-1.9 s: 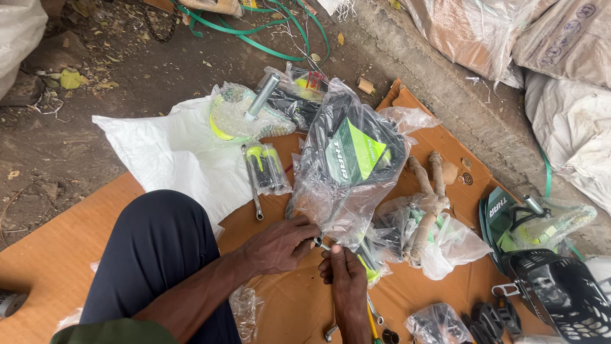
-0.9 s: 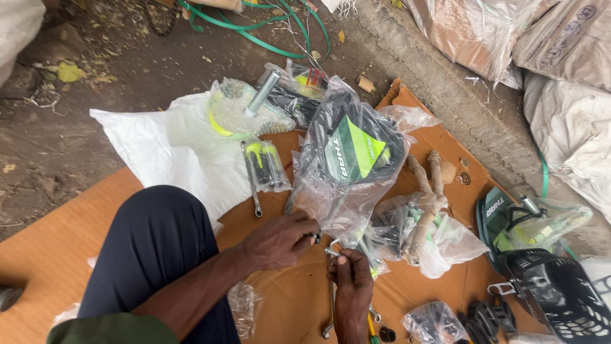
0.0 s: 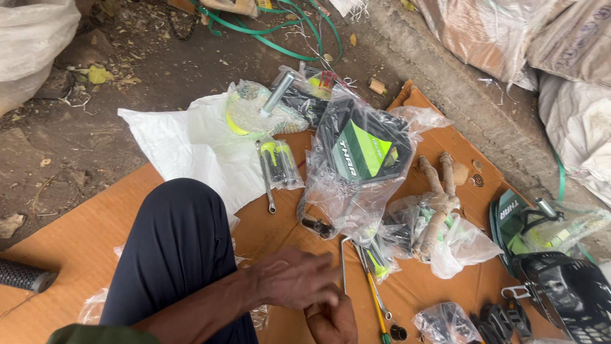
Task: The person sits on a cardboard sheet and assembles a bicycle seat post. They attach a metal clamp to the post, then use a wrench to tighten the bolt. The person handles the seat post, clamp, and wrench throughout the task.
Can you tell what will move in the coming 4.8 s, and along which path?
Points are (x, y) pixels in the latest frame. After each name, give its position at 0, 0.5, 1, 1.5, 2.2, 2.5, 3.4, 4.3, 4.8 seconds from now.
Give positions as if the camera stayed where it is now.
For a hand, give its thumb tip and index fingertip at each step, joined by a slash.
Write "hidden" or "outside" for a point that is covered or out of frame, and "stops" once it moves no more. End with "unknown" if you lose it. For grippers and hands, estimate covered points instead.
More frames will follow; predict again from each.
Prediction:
small silver bolt: (326, 271) (319, 262) (314, 240) (309, 218) (320, 223) (324, 232) stops
left hand: (334, 300)/(331, 277) (317, 266)/(313, 260) (293, 211)/(291, 219) (307, 220)/(306, 216) (317, 228)/(311, 218) (318, 234)/(313, 227) stops
right hand: (314, 287)/(322, 273) (328, 260)/(319, 268) (299, 282)/(295, 262) (299, 277)/(296, 268) (324, 259)/(325, 250) (338, 245)/(340, 234) (333, 246)/(335, 236) (333, 243)/(337, 234) (358, 231)/(336, 234)

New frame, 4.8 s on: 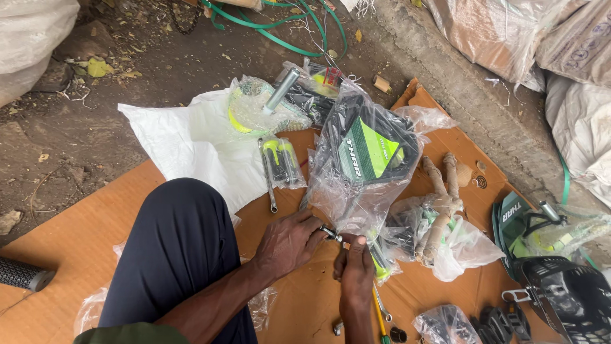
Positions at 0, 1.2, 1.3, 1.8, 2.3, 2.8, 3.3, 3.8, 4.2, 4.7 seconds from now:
black and green backrest with clamp in clear plastic: (363, 161) (377, 154) (376, 153) (383, 153) (375, 155) (383, 145) (384, 155) (338, 174) (372, 312) outside
plastic-wrapped saddle with metal seat post: (265, 108) (265, 108) (265, 108) (293, 90) (442, 197) (366, 175) (361, 175) (400, 192) (578, 302) outside
small silver bolt: (330, 233) (324, 218) (327, 218) (332, 217) (328, 217) (326, 225) (319, 228) hidden hidden hidden
left hand: (323, 235)/(316, 230) (328, 220)/(310, 231) (329, 220)/(312, 236) (331, 224)/(312, 231) (313, 225)/(309, 221) (330, 238)/(323, 211) (323, 240)/(323, 215) (338, 238)/(332, 209) (448, 264)/(415, 229) outside/(409, 307)
right hand: (364, 236)/(340, 238) (343, 161)/(346, 154) (320, 131)/(336, 119) (338, 105)/(349, 97) (370, 200)/(376, 189) (338, 214)/(330, 204) (328, 217)/(325, 208) (348, 220)/(342, 202) (509, 319)/(548, 317) outside/(508, 289)

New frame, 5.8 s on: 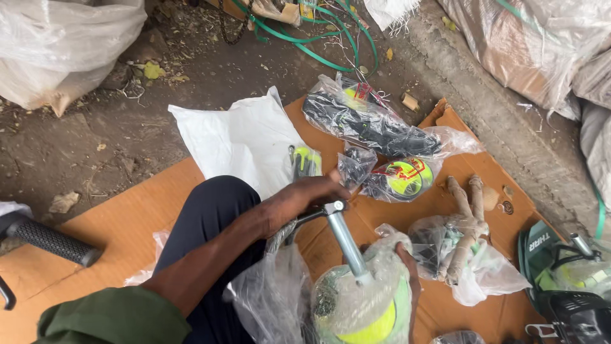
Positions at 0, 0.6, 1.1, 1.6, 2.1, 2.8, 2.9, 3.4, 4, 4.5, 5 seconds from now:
black and green backrest with clamp in clear plastic: (282, 296) (295, 278) (297, 291) (285, 300) (362, 261) (373, 227) (374, 228) (374, 232) (370, 232) (366, 233) (365, 229)
plastic-wrapped saddle with metal seat post: (368, 291) (369, 271) (366, 247) (348, 243) (490, 236) (462, 196) (459, 197) (459, 199) (462, 198) (453, 195) (449, 192)
left hand: (339, 183)/(347, 204) (338, 202)/(347, 200) (340, 204)/(343, 210) (342, 193)/(340, 219) (537, 210)/(467, 201) (523, 167)/(468, 163) (522, 165)/(471, 159) (528, 159)/(479, 147) (521, 162)/(474, 155) (518, 159)/(471, 150) (516, 152)/(469, 149)
right hand: (397, 249)/(370, 243) (406, 233)/(378, 224) (375, 235)/(391, 212) (397, 220)/(381, 199) (548, 251)/(539, 225) (496, 192)/(511, 191) (499, 184)/(514, 187) (480, 191)/(502, 183) (489, 175)/(490, 184) (480, 177)/(474, 178) (483, 170)/(470, 181)

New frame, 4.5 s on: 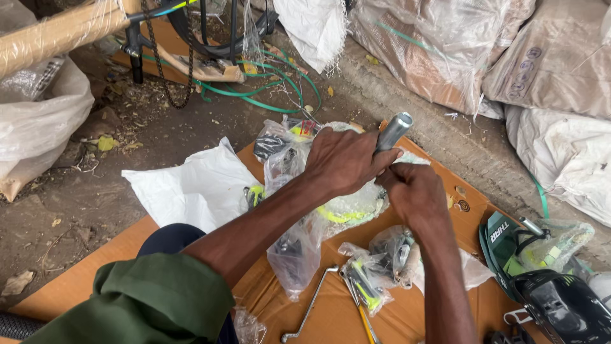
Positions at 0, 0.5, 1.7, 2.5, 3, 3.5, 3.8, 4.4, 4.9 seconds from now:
long offset ring wrench: (312, 303) (312, 303) (417, 255) (472, 158) (468, 161) (460, 185) (427, 198) (417, 199) (450, 177)
right hand: (383, 176)/(381, 178) (389, 170)/(382, 182) (416, 250)/(408, 238) (433, 185)/(427, 175) (439, 192)/(449, 184) (425, 198)/(434, 196) (405, 190)/(401, 188) (402, 188)/(399, 188) (404, 183)/(410, 176)

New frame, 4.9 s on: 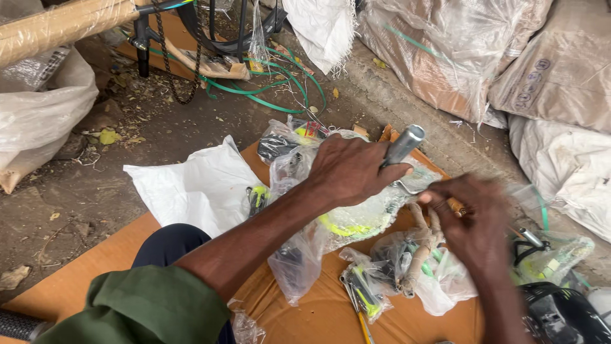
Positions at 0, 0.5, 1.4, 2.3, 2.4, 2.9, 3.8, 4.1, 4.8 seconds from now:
long offset ring wrench: (463, 194) (499, 180) (427, 230) (504, 182) (456, 210) (492, 179) (404, 214) (467, 202) (503, 190)
right hand: (413, 195)/(419, 188) (431, 203)/(440, 194) (411, 221)/(405, 218) (443, 204)/(447, 199) (428, 210)/(427, 203) (443, 205)/(453, 202) (403, 208)/(398, 214) (428, 209)/(436, 204) (444, 213)/(452, 207)

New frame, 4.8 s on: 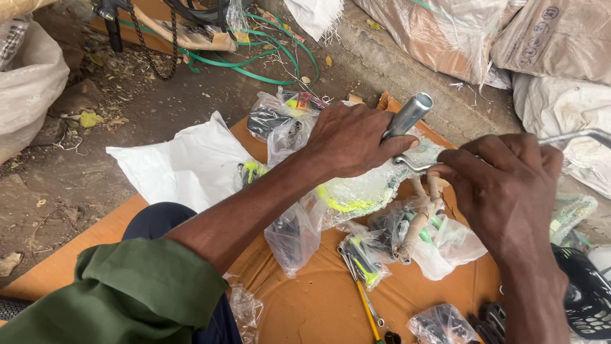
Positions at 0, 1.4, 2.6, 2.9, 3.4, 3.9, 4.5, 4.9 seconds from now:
long offset ring wrench: (506, 151) (507, 144) (411, 181) (506, 146) (461, 190) (407, 180) (448, 181) (465, 193)
left hand: (413, 144)/(378, 143) (413, 144)/(377, 143) (391, 169)/(373, 147) (393, 170)/(375, 150) (393, 176)/(372, 147) (391, 170)/(366, 149) stops
right hand: (443, 180)/(452, 172) (436, 167)/(446, 158) (405, 181)/(395, 183) (443, 181)/(453, 172) (424, 187)/(424, 181) (408, 185)/(402, 183) (419, 175)/(418, 173) (427, 185)/(427, 180)

